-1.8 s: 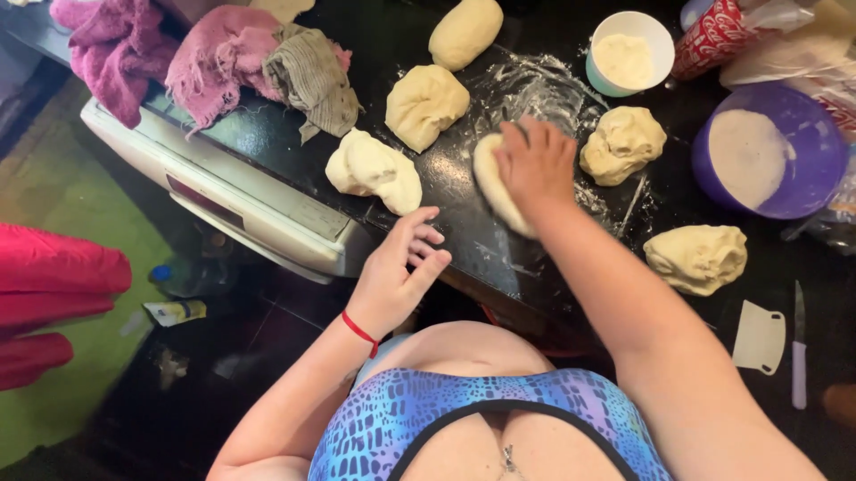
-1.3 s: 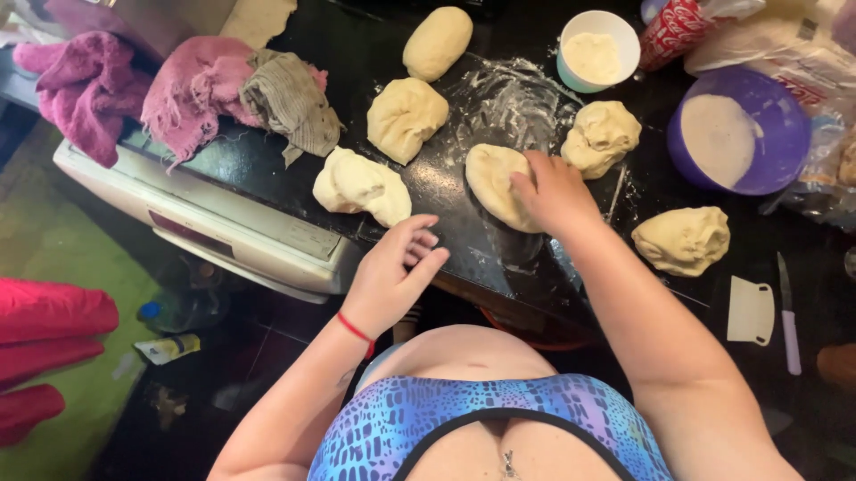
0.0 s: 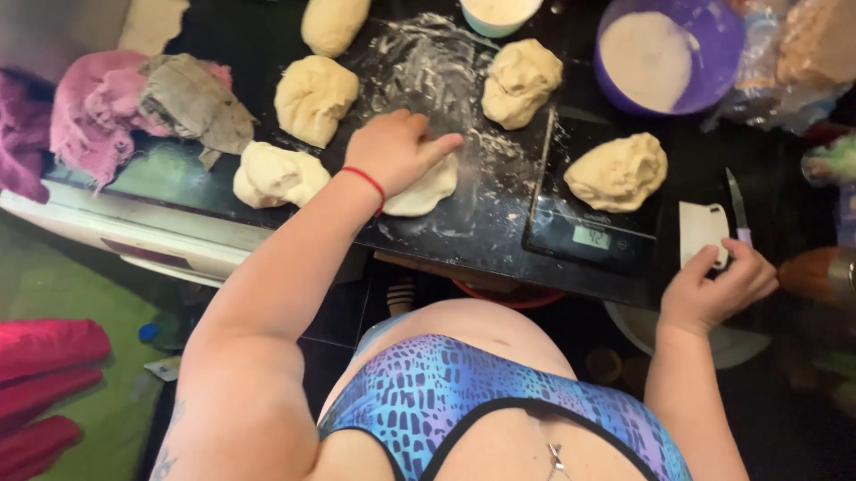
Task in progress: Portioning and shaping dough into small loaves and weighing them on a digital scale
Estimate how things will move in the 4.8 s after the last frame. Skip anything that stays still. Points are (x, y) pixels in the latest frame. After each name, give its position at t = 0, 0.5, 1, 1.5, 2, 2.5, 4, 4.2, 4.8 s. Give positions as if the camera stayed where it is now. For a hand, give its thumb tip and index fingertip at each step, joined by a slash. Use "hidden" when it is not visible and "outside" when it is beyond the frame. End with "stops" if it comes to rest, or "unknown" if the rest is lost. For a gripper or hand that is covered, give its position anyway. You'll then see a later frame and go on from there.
pale dough portion: (417, 180) (412, 162) (425, 188) (436, 189) (410, 173) (425, 123) (415, 193) (417, 204) (415, 195)
left hand: (459, 136)/(422, 155) (435, 140)/(412, 127) (441, 192)/(430, 151) (461, 188)/(453, 167) (427, 113)/(409, 151) (464, 74)/(432, 71) (426, 145)/(399, 164) (445, 199)/(449, 187) (465, 203)/(448, 191)
right hand: (721, 248)/(726, 248) (713, 250)/(723, 246) (708, 251)/(716, 246) (716, 253)/(716, 252) (717, 252)/(716, 249) (720, 259)/(720, 257) (716, 254)/(713, 253) stops

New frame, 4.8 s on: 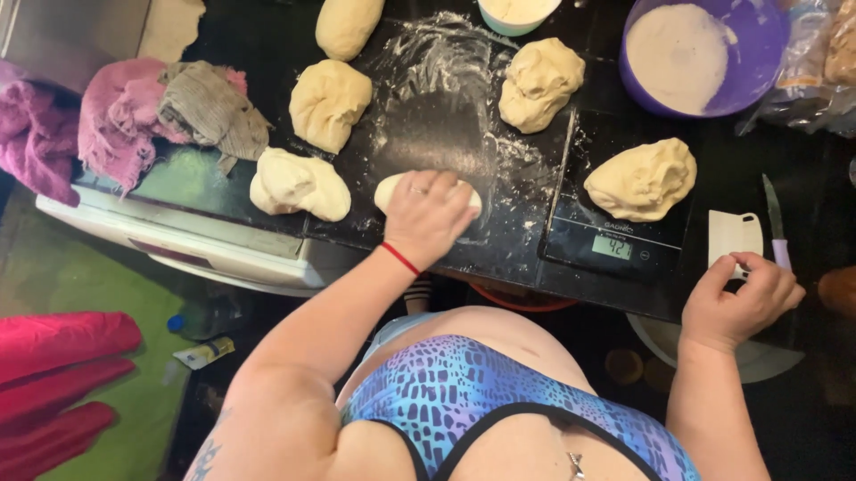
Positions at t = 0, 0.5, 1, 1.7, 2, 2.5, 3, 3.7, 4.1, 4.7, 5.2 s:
pale dough portion: (428, 198) (443, 136) (435, 140) (430, 159) (438, 160) (431, 102) (421, 37) stops
pale dough portion: (540, 84) (540, 84) (540, 84) (540, 84) (540, 84) (540, 84) (542, 83) (485, 163) (479, 170) (472, 194) (474, 136)
left hand: (479, 206)/(462, 193) (499, 136)/(487, 125) (484, 111)/(457, 109) (447, 225)/(450, 180) (445, 196)/(443, 124) (439, 88)/(433, 83) (561, 111)/(522, 35) (501, 204)/(489, 143) (502, 245)/(486, 190) (530, 169)/(495, 139) (496, 110)/(474, 91)

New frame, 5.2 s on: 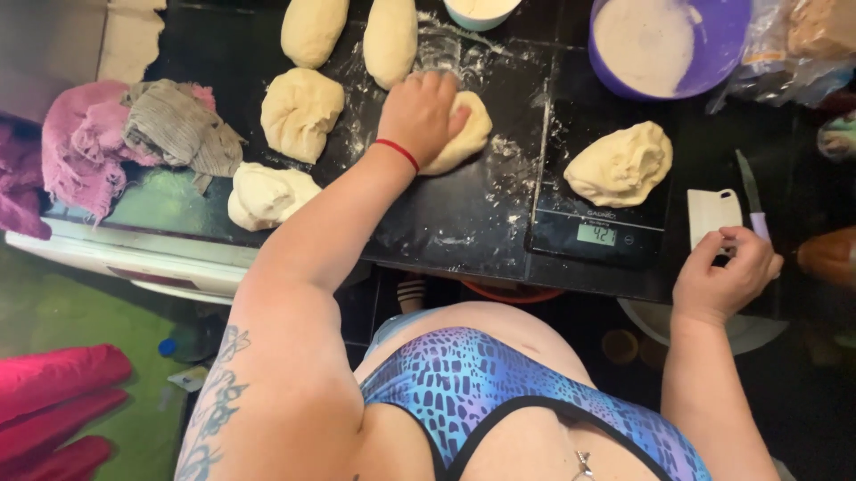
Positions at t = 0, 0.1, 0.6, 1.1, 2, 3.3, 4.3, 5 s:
pale dough portion: (452, 134) (453, 128) (469, 124) (496, 119) (438, 128) (486, 159) (462, 214) (494, 123)
left hand: (472, 106)/(448, 89) (477, 94)/(443, 107) (522, 135)/(500, 87) (488, 136)/(487, 112) (462, 116)/(429, 58) (502, 175)/(498, 144) (503, 157)/(465, 179) (539, 68)/(495, 98)
right hand: (725, 237)/(727, 235) (722, 235)/(723, 235) (726, 240)/(730, 240) (726, 239)/(734, 237) (720, 239)/(726, 236) (718, 237)/(723, 236) (715, 238)/(720, 237) (708, 238)/(715, 237)

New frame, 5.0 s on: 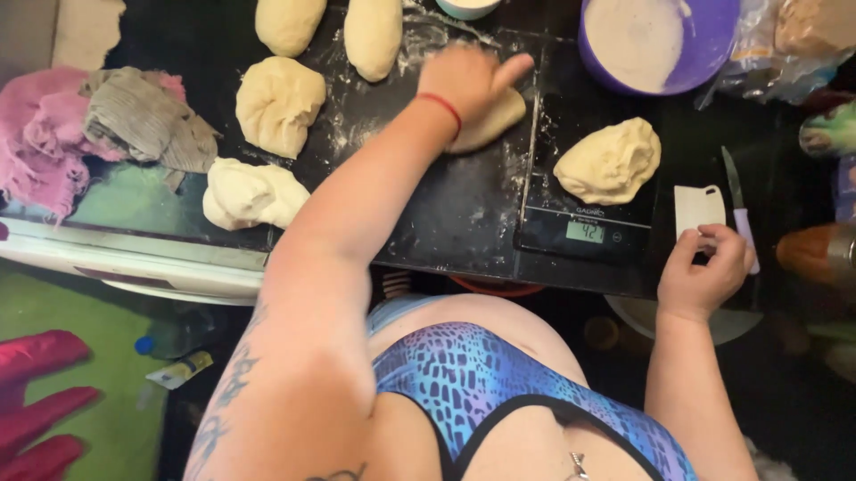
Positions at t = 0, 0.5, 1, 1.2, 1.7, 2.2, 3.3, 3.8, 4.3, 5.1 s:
pale dough portion: (484, 118) (471, 121) (479, 99) (485, 94) (445, 222) (418, 190) (445, 189) (455, 122) (443, 180) (403, 197)
left hand: (531, 60)/(484, 90) (520, 123)/(506, 85) (508, 137)/(492, 74) (487, 124)/(480, 83) (475, 170)/(450, 161) (440, 135)/(409, 158) (515, 200)/(501, 192) (538, 134)/(504, 90) (427, 256)/(407, 211) (381, 191)/(410, 185)
right hand: (695, 234)/(703, 233) (696, 237)/(705, 236) (698, 235)/(704, 234) (698, 236)/(704, 237) (691, 233)/(696, 233) (692, 233)/(697, 233) (694, 238)/(700, 236) (699, 237)/(703, 237) (671, 225)/(684, 221) (410, 223)/(410, 184)

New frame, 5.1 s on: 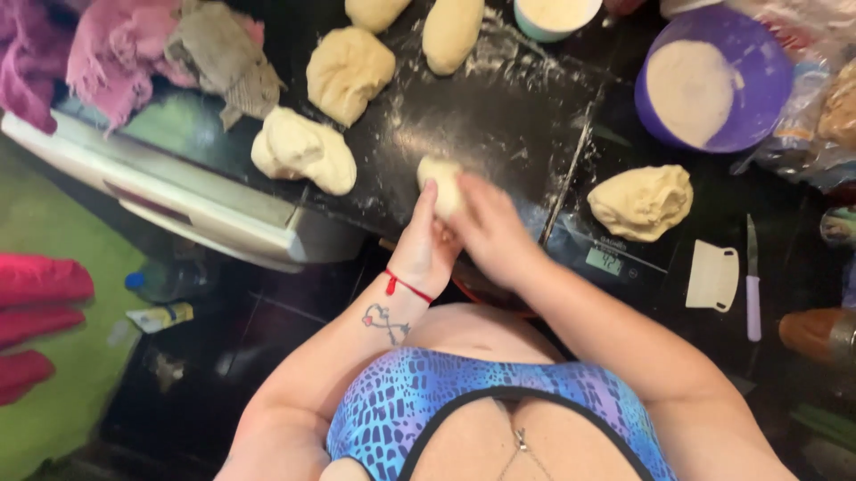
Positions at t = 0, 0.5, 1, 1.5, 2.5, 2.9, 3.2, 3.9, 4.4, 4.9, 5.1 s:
pale dough portion: (444, 191) (429, 161) (421, 168) (421, 168) (421, 168) (421, 168) (421, 168) (426, 156) (544, 91) (543, 101) (543, 101)
creased round dough portion: (349, 73) (349, 73) (349, 73) (349, 73) (349, 73) (349, 73) (349, 73) (349, 73) (349, 73) (349, 73) (324, 75)
left hand: (432, 177)/(454, 181) (456, 182)/(428, 133) (330, 221)/(332, 201) (321, 266)/(330, 252) (325, 284)/(335, 268) (331, 280)/(343, 265) (363, 256)/(373, 238) (340, 253)/(352, 243) (331, 252)/(345, 246) (334, 265)/(348, 255) (304, 270)/(318, 262)
right hand: (450, 215)/(457, 179) (525, 77)/(521, 60) unknown

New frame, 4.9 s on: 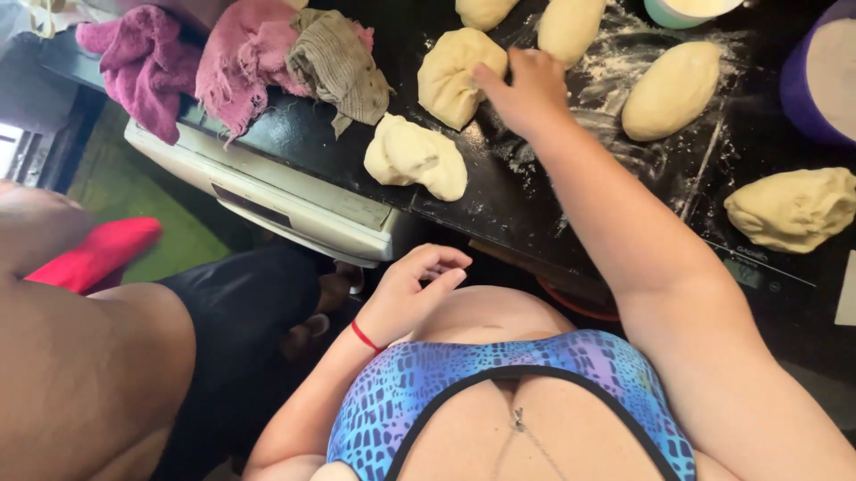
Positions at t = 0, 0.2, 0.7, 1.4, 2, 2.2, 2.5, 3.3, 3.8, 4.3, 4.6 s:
creased round dough portion: (460, 76) (433, 75) (549, 115) (574, 153) (585, 168) (591, 174) (537, 133) (582, 176) (539, 166) (546, 181) (544, 159)
left hand: (457, 273)/(468, 262) (424, 276)/(435, 267) (427, 265)/(438, 255) (581, 236)/(577, 166) (621, 144)/(580, 132) (646, 192)/(622, 150) (553, 125)/(549, 76) (601, 125)/(585, 132) (563, 134)/(547, 128) (578, 180)/(593, 146) (603, 127)/(562, 112)
right hand: (473, 67)/(510, 48) (419, 84)/(444, 51) (553, 111)/(567, 69) (696, 214)/(704, 188) outside outside outside outside outside outside outside

